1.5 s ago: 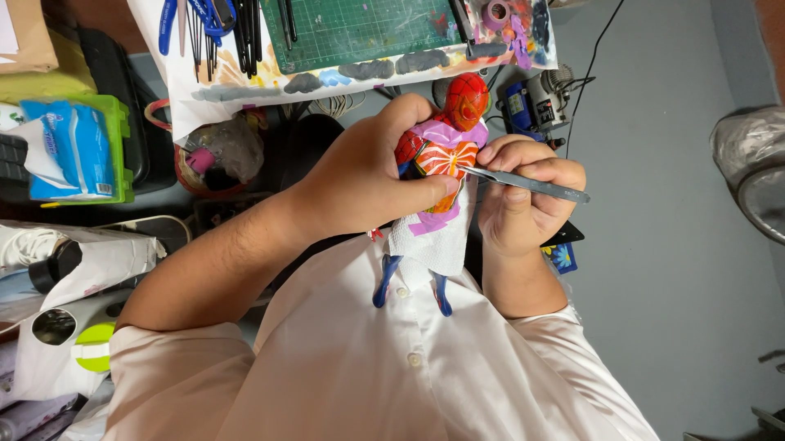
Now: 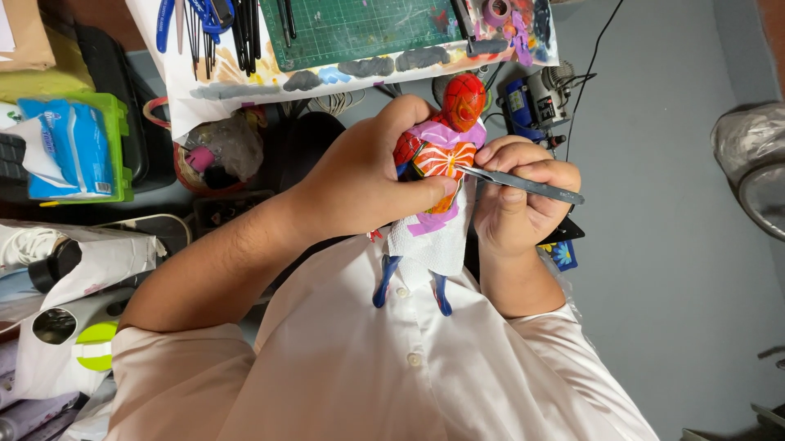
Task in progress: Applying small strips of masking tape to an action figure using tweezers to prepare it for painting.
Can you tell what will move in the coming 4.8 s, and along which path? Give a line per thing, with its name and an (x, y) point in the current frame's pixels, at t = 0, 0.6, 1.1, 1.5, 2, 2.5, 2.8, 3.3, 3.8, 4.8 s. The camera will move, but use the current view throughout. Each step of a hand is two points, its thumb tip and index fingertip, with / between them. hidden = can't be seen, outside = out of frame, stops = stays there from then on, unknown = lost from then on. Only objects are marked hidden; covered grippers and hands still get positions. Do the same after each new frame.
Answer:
red and blue Spider-Man action figure: (438, 190) (438, 192) (438, 192) (438, 196) (438, 197) (442, 218) (440, 228) (436, 200) (441, 194) (439, 168)
black tweezers: (521, 184) (522, 186) (518, 186) (521, 191) (520, 197) (540, 214) (546, 231) (501, 209) (556, 227) (534, 112)
left hand: (449, 190)/(423, 144) (450, 191)/(425, 145) (446, 191)/(422, 146) (448, 194)/(422, 150) (445, 196)/(421, 150) (442, 217)/(435, 161) (438, 228)/(445, 161) (442, 201)/(428, 148) (444, 197)/(436, 140) (441, 142)/(440, 115)
right hand: (513, 189)/(524, 177) (514, 191)/(527, 178) (510, 194)/(524, 180) (514, 201)/(527, 185) (510, 202)/(523, 189) (541, 222)/(547, 205) (549, 238)/(553, 222) (473, 217)/(480, 211) (547, 249)/(560, 222) (524, 119)/(499, 115)

